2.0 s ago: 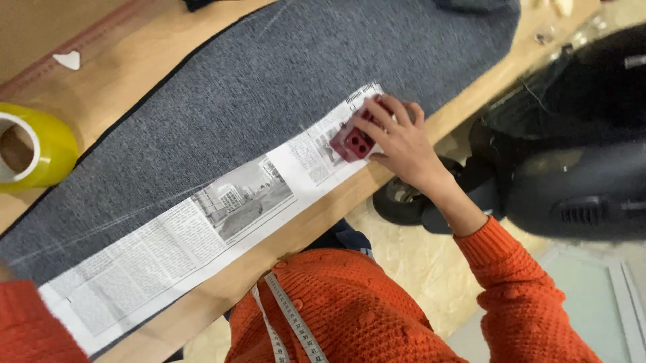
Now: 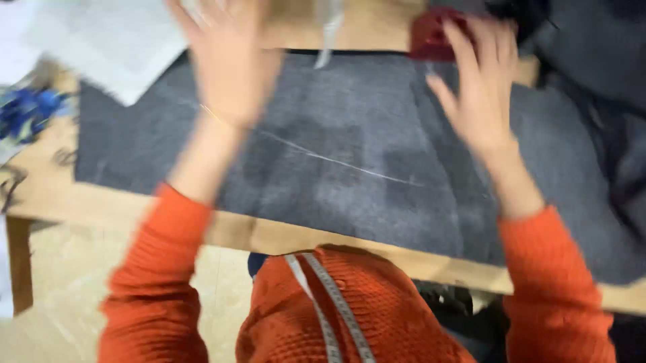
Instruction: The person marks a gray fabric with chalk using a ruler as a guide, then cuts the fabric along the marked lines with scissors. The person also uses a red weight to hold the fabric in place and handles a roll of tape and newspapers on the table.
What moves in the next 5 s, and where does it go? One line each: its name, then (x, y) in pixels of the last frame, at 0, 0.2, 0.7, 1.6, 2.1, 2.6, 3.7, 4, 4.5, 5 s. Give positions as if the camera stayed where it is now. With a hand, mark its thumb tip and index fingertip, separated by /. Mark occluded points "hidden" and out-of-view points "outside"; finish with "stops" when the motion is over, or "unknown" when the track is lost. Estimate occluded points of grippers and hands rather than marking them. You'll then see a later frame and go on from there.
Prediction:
red tape dispenser weight: (442, 35) (464, 39) stops
newspaper pattern strip: (111, 42) (108, 52) (108, 52) outside outside stops
white tailor's chalk: outside outside outside outside outside outside (136, 130) (112, 86) (100, 68) (96, 69)
left hand: (290, 65)/(276, 8) (299, 151)/(281, 113) (203, 119)/(178, 96) outside (267, 158)/(267, 131) (268, 176)/(267, 154) (18, 151)/(11, 130) (80, 168)/(64, 139) (77, 168)/(65, 139) (82, 167)/(66, 139)
right hand: (427, 81)/(446, 31) (376, 153)/(382, 118) (311, 163)/(315, 134) outside outside outside (140, 135)/(144, 131) (113, 88)/(119, 76) (100, 63)/(102, 57) (95, 64)/(96, 59)

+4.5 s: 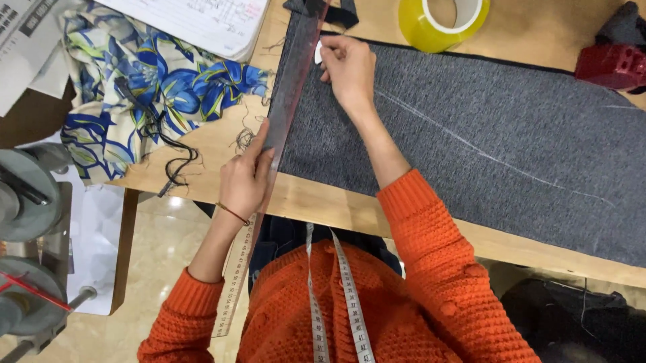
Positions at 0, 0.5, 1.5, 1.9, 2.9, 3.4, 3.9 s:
white tailor's chalk: (318, 52) (315, 54) (297, 113) (289, 171) (282, 218) (302, 244) (537, 162)
clear ruler with red markings: (275, 151) (274, 153) (274, 152) (275, 150) (277, 149) (257, 108) (468, 103)
left hand: (269, 152)/(265, 122) (272, 152)/(266, 122) (280, 151)/(268, 122) (276, 152)/(270, 121) (277, 151)/(268, 121) (211, 96)/(156, 51) (445, 162)/(443, 127)
right hand: (323, 48)/(320, 42) (319, 48)/(315, 43) (307, 109)/(297, 119) (295, 170)/(287, 166) (287, 220)/(280, 191) (317, 243)/(316, 241) (544, 165)/(545, 165)

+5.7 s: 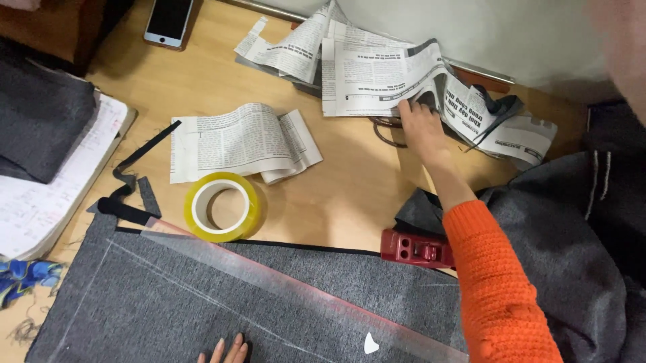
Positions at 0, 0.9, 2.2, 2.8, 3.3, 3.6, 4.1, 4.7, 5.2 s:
large dark tailor's scissors: (392, 131) outside outside outside outside outside outside outside outside
gray fabric: (293, 313) (293, 313) (293, 313) (365, 354) (359, 350) (359, 351) (364, 353) stops
left hand: (251, 361)/(244, 341) outside/(283, 362) outside outside outside outside outside stops
right hand: (419, 124)/(406, 111) outside outside outside outside outside outside outside outside

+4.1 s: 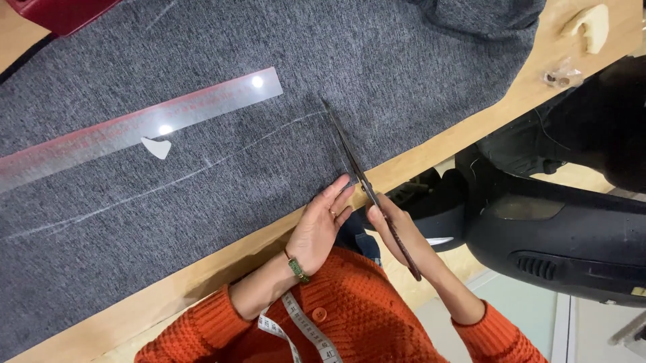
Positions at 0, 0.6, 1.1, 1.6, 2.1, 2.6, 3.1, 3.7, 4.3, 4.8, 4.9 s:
large dark tailor's scissors: (368, 190) (367, 187) (367, 189) (401, 158) (402, 87) (392, 85) (398, 76) (369, 75) (335, 89) (308, 102) (302, 105)
gray fabric: (247, 151) (243, 154) (239, 158) (234, 147) (250, 137) (253, 140) (257, 141) (254, 144) (254, 148) (252, 146) (248, 149)
left hand: (329, 190)/(346, 174) (328, 190)/(345, 175) (326, 190)/(343, 171) (337, 159)/(331, 140) (340, 142)/(318, 134) (342, 145)/(321, 135) (343, 146)/(323, 136) stops
right hand: (368, 205)/(362, 213) (367, 199)/(360, 213) (364, 203)/(358, 204) (411, 163)/(419, 188) (420, 92)/(405, 86) (411, 88)/(412, 102) (417, 83)/(426, 86) (388, 79)/(397, 79) (349, 100)/(360, 96) (319, 114)/(336, 106) (310, 121)/(330, 113)

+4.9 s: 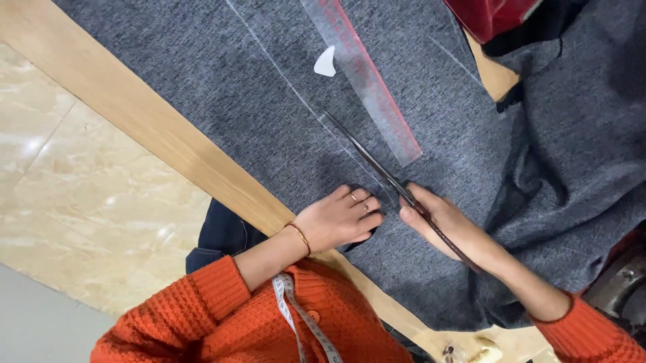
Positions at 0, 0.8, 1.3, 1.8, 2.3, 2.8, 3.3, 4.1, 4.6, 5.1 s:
large dark tailor's scissors: (402, 191) (377, 168) (355, 149) (339, 130) (324, 115) (298, 92) (311, 109) (303, 97) (276, 57) (271, 48)
gray fabric: (338, 146) (333, 134) (323, 130) (322, 129) (317, 122) (314, 123) (285, 111) stops
left hand: (372, 230)/(375, 217) (374, 227)/(373, 218) (373, 225)/(373, 220) (368, 222)/(374, 221) (365, 227)/(372, 221) (367, 236)/(369, 227) (208, 32)/outside (192, 6)/outside (193, 9)/outside (193, 6)/outside
right hand: (395, 205)/(400, 214) (371, 175)/(367, 178) (338, 158)/(352, 158) (331, 142)/(341, 162) (315, 125)/(330, 153) (290, 96)/(314, 134) (301, 116)/(311, 128) (298, 115)/(296, 117) (266, 65)/(269, 94) (254, 51)/(264, 76)

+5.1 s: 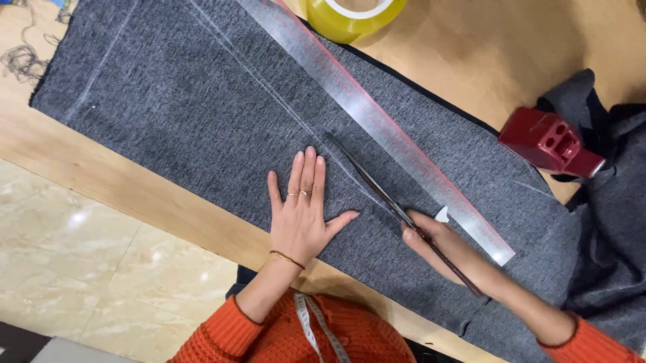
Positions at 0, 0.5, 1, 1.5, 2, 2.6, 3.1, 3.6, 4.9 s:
clear ruler with red markings: (365, 113) (365, 113) (365, 113) (368, 108) (388, 109) (353, 78) stops
large dark tailor's scissors: (405, 217) (393, 204) (377, 187) (376, 183) (373, 184) (355, 164) (341, 147) (329, 132) (275, 72)
left hand: (360, 213)/(323, 157) (359, 213)/(321, 157) (359, 214)/(323, 158) (290, 32)/(296, 32) (318, 10)/(303, 15) (248, 77)/(201, 24) (246, 78)/(200, 24) (246, 76)/(192, 23) (250, 79)/(189, 23)
right hand: (404, 231)/(395, 230) (391, 214)/(388, 228) (366, 194)/(368, 202) (373, 198)/(386, 216) (369, 200)/(379, 217) (349, 178)/(363, 197) (329, 158)/(345, 176) (321, 146)/(332, 167) (259, 81)/(283, 112)

